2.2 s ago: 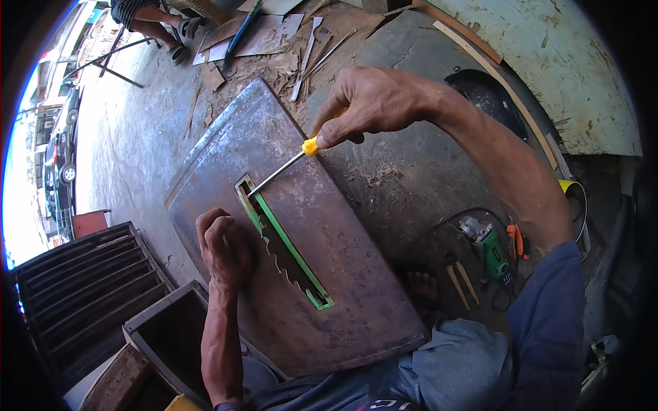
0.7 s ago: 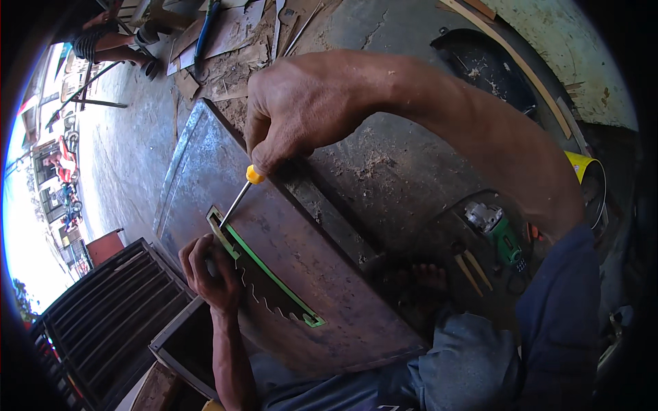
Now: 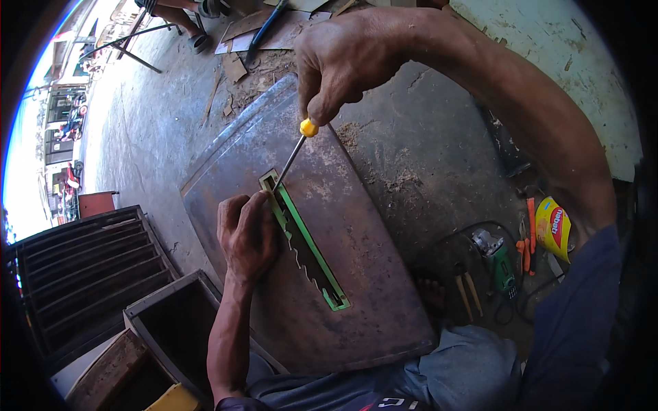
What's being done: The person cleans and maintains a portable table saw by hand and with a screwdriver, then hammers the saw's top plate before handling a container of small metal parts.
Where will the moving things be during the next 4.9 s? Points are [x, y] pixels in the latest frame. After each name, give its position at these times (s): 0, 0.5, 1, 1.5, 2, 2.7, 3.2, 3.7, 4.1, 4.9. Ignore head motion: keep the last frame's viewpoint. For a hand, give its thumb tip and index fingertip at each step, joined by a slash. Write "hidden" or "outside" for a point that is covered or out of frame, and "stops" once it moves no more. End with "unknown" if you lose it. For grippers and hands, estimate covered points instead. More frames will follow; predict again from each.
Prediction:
yellow-handled screwdriver: [307, 129] [288, 125] hidden hidden hidden hidden hidden [389, 264] [205, 239] [207, 205]
left hand: [262, 212]/[261, 193] [268, 209]/[264, 193] [235, 179]/[222, 157] [226, 157]/[193, 135] [245, 150]/[234, 125] [261, 166]/[234, 139] [256, 195]/[239, 178] [260, 197]/[248, 178] [260, 193]/[253, 177] [256, 195]/[252, 182]
right hand: [317, 124]/[327, 110] [296, 121]/[320, 104] [180, 201]/[182, 174] [92, 264]/[76, 231] [89, 196]/[127, 200] [122, 217]/[142, 214] [362, 124]/[350, 160] [471, 82]/[415, 147] [101, 156]/[160, 185] [109, 124]/[151, 150]

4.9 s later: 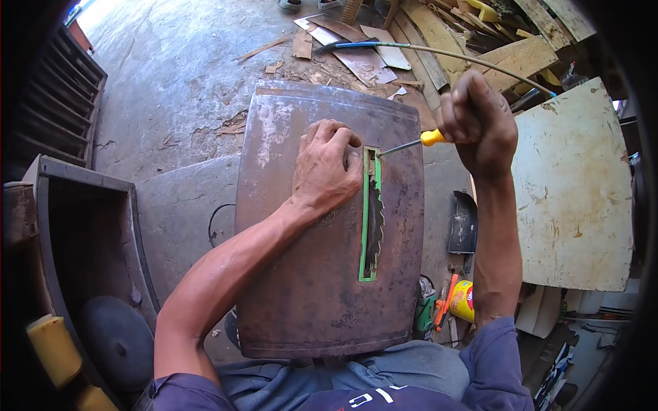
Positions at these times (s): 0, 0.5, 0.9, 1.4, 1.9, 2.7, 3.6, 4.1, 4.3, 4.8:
yellow-handled screwdriver: [428, 139] [414, 125] [426, 135] [479, 228] [401, 274] hidden [400, 275] stops
left hand: [349, 153]/[352, 142] [344, 148]/[351, 134] [350, 147]/[356, 138] [340, 146]/[348, 136] [321, 142]/[327, 134] [323, 142]/[329, 136] [282, 120]/[280, 109] [262, 179]/[265, 143] [207, 166]/[208, 137] [145, 162]/[132, 119]
right hand: [483, 72]/[460, 94] [428, 51]/[416, 69] [448, 130]/[447, 119] [482, 233]/[472, 236] [393, 277]/[392, 278] [381, 277]/[392, 273] [439, 320]/[438, 318] [379, 291]/[384, 286] [411, 297]/[410, 295] [450, 356]/[452, 362]

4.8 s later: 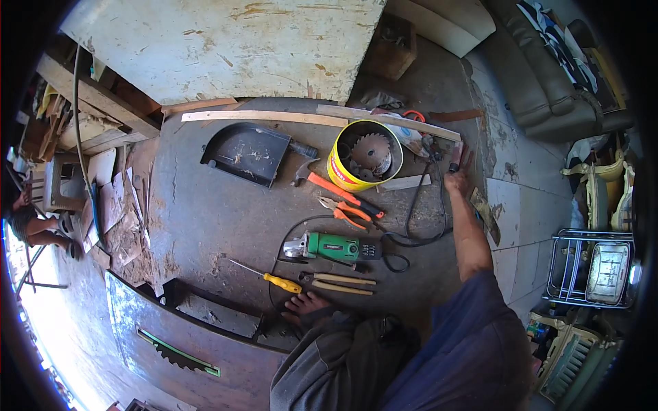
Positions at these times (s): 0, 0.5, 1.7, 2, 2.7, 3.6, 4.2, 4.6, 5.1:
yellow tin can of metal parts: [365, 156] [365, 156] [363, 160] [340, 180] [302, 193] [297, 211] [291, 207] [287, 205] [286, 202]
left hand: [178, 410]/outside outside outside [126, 400]/[115, 394] [247, 175]/[274, 162] [234, 221]/[255, 200] [227, 224]/[246, 199] [219, 226]/[238, 196] [223, 228]/[241, 202]
right hand: [450, 169]/[461, 167] [433, 153]/[435, 147] [390, 142]/[398, 127] [361, 168]/[358, 154] [349, 158]/[317, 158] [337, 154]/[303, 168] [322, 155]/[297, 162] [326, 151]/[293, 159] [314, 151]/[293, 164]

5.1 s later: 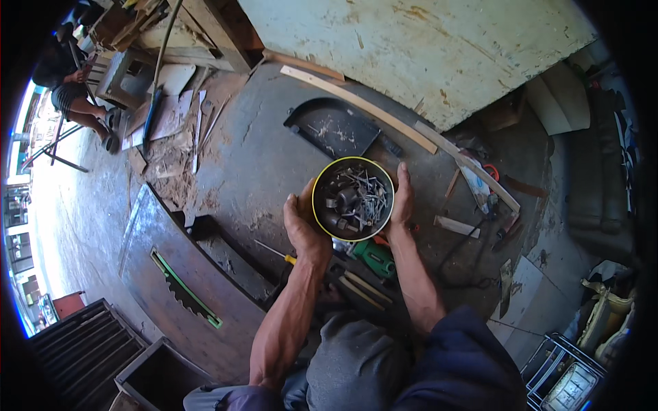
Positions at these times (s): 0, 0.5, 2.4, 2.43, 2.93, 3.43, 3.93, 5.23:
yellow tin can of metal parts: [353, 199] [350, 201] [391, 184] stops
black-handled driver tool: hidden hidden [379, 186] [361, 190] [304, 233] [304, 233] [296, 241] [248, 281]
orange-handled claw hammer: [373, 232] [373, 232] [373, 232] [373, 232] [373, 232] [373, 232] [373, 232] [351, 213]
left hand: [290, 199]/[315, 181] [293, 198]/[315, 181] [355, 197]/[354, 181] [350, 196]/[355, 182] [301, 228]/[313, 224] [300, 229]/[313, 226] [291, 236]/[302, 233] [258, 272]/[248, 276]
right hand: [403, 169]/[376, 169] [391, 172]/[373, 173] [404, 216]/[404, 190] [389, 224]/[388, 200] [430, 167]/[428, 162] [439, 174]/[433, 171] [427, 156]/[429, 148] [354, 214]/[353, 202]

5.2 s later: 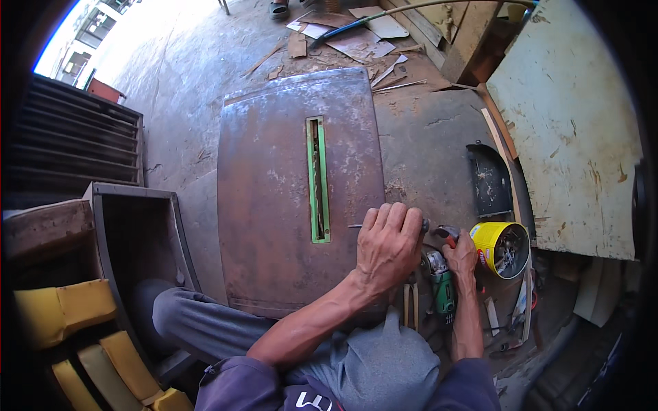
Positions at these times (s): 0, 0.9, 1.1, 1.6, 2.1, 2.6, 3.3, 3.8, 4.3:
black-handled driver tool: [403, 225] [367, 205] [367, 206] [365, 208] [379, 211] [382, 216] [380, 228] [359, 229] [372, 228]
orange-handled claw hammer: [451, 242] [473, 262] [453, 251] [425, 211] [461, 214] [516, 225] [482, 244] [469, 247] [477, 274]
left hand: [419, 225]/[414, 221] [383, 203]/[371, 197] [383, 202]/[371, 195] [384, 204]/[376, 195] [389, 212]/[383, 201] [389, 217]/[384, 205] [395, 225]/[386, 216] [376, 218]/[362, 218] [385, 222]/[373, 217]
right hand: [450, 245]/[456, 236] [467, 255]/[478, 238] [454, 254]/[469, 224] [444, 217]/[461, 176] [468, 217]/[477, 187] [516, 222]/[510, 199] [490, 242]/[485, 223] [474, 246]/[473, 222] [453, 265]/[465, 238]

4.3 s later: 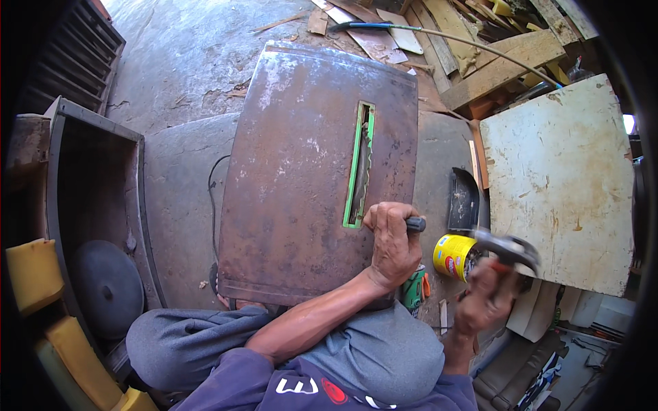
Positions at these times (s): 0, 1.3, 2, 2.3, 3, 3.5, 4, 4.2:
black-handled driver tool: [405, 223] [408, 227] [401, 205] [403, 208] stops
orange-handled claw hammer: [499, 269] [474, 258] [462, 227] [475, 225] [511, 245] [519, 239] [509, 234] [465, 228]
left hand: [415, 220]/[411, 213] [427, 223]/[415, 220] [420, 199]/[406, 198] [417, 203]/[408, 201] [414, 210]/[411, 205] stops
right hand: [476, 262]/[485, 243] [473, 258]/[475, 241] [481, 232]/[484, 213] [493, 233]/[488, 218] [496, 243]/[491, 225] [514, 242]/[504, 221] [498, 233]/[491, 216] [486, 228]/[474, 229]

